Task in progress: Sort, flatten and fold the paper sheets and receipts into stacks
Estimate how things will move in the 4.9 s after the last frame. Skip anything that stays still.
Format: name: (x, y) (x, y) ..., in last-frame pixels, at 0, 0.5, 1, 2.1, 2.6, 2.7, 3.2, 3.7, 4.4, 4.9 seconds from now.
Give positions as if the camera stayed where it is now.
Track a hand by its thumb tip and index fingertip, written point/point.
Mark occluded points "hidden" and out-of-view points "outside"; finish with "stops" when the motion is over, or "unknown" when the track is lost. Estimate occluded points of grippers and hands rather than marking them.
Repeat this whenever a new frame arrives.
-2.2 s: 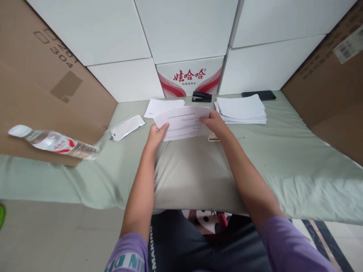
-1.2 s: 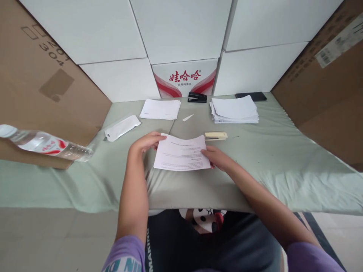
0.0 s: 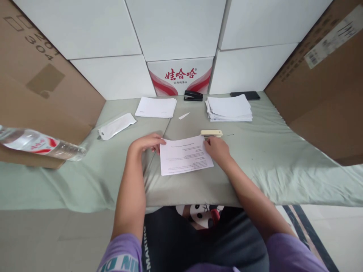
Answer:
text-printed paper sheets: (185, 156) (185, 155) (185, 155) (187, 157) (188, 156) (188, 157) (191, 161) (192, 161) (190, 159) (172, 132)
left hand: (167, 145)/(164, 147) (168, 144)/(165, 146) (169, 146)/(166, 147) (172, 150)/(172, 150) (173, 150)/(173, 150) (173, 150)/(173, 150) (177, 156)/(173, 159) (178, 156)/(174, 158) (175, 155)/(176, 156) (156, 137)/(154, 140)
right hand: (206, 142)/(207, 147) (212, 115)/(212, 118) (199, 124)/(198, 126) (201, 121)/(200, 123) (202, 121)/(201, 123) (204, 123)/(201, 122) (201, 123)/(201, 117) (200, 122)/(200, 119) (198, 119)/(198, 122) (191, 117)/(192, 123)

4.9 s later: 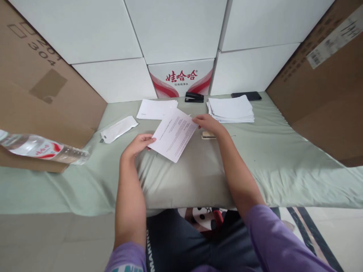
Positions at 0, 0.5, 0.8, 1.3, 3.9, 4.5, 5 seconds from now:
text-printed paper sheets: (174, 134) (182, 115) (244, 85) (232, 105) (234, 108) stops
white sheets with small logo: (156, 109) (156, 109) (156, 109) (156, 109) (160, 108) (161, 111) (183, 125)
left hand: (158, 140)/(156, 143) (162, 133)/(163, 133) (166, 134)/(165, 134) (167, 135)/(167, 136) (159, 115)/(157, 119) (153, 110)/(155, 113) (180, 111)/(179, 112)
right hand: (193, 120)/(194, 125) (193, 114)/(190, 114) (238, 99)/(239, 88) (224, 115)/(222, 112) unknown

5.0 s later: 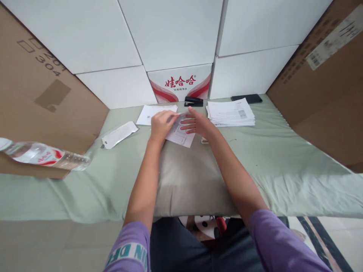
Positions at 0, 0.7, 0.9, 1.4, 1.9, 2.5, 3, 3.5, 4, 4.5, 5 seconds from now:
white sheets with small logo: (181, 130) (174, 119) (177, 116) (180, 122) (190, 138) (191, 140) (192, 141) (180, 143) (179, 167) (191, 168) (192, 169)
left hand: (178, 116)/(177, 117) (163, 118)/(160, 117) (162, 119)/(159, 115) (164, 121)/(160, 112) (175, 129)/(172, 124) (175, 132)/(175, 131) (169, 127)/(172, 130) (161, 132)/(161, 129) (172, 156)/(174, 153) (184, 156)/(187, 148) (186, 153)/(189, 146)
right hand: (186, 109)/(185, 117) (192, 119)/(185, 115) (196, 117)/(190, 113) (195, 123)/(194, 118) (208, 136)/(214, 115) (206, 139)/(203, 138) (207, 138)/(205, 136) (199, 149)/(197, 147) (198, 158)/(198, 157) (212, 152)/(218, 157) (217, 140)/(221, 146)

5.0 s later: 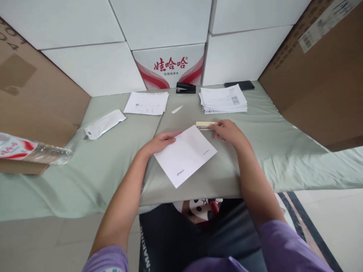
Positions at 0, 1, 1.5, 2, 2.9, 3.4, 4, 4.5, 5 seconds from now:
white sheets with small logo: (185, 155) (187, 156) (187, 156) (188, 155) (189, 154) (189, 154) (191, 153) (166, 126) (181, 110)
left hand: (179, 140)/(182, 133) (180, 143)/(184, 137) (180, 143)/(183, 137) (181, 143)/(185, 137) (183, 142)/(186, 136) (183, 142)/(187, 136) (183, 144)/(185, 141) (154, 126)/(151, 125) (164, 125)/(163, 128)

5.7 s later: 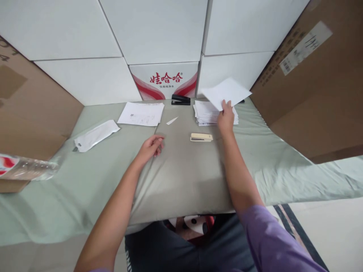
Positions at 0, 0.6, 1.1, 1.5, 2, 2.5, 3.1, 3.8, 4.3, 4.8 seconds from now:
white sheets with small logo: (226, 94) (214, 109) (211, 107) (226, 87) (215, 107) (218, 113) stops
printed receipt forms: (141, 114) (141, 114) (141, 114) (141, 114) (141, 114) (141, 114) (141, 114) (173, 122) (183, 105) (192, 103)
left hand: (163, 140)/(164, 140) (167, 144)/(167, 144) (167, 145)/(168, 146) (168, 145)/(169, 146) (168, 146)/(169, 147) (167, 146)/(169, 147) (159, 125)/(158, 119) (177, 135)/(179, 134) (161, 124)/(158, 117) (151, 120)/(154, 120)
right hand: (223, 111)/(223, 100) (215, 111)/(210, 105) (212, 114)/(209, 108) (236, 98)/(235, 91) (214, 115)/(210, 111) (211, 120)/(208, 116) (212, 106)/(205, 103) (172, 120)/(172, 121) (195, 112)/(189, 110) (197, 111)/(191, 105)

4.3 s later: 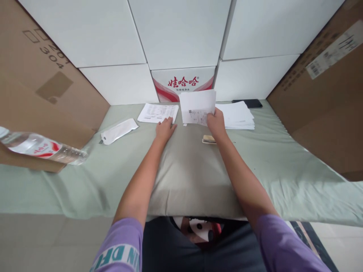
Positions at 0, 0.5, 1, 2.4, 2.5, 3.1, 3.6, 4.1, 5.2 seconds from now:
printed receipt forms: (197, 107) (207, 106) (191, 109) (185, 140) (187, 139) (186, 140) (185, 140) (186, 140) (184, 155)
left hand: (175, 125)/(172, 118) (166, 120)/(168, 121) (195, 131)/(199, 128) (171, 137)/(166, 129) (171, 137)/(167, 135) (169, 134)/(171, 133) (169, 135)/(168, 130) (169, 134)/(169, 132) (171, 147)/(172, 147)

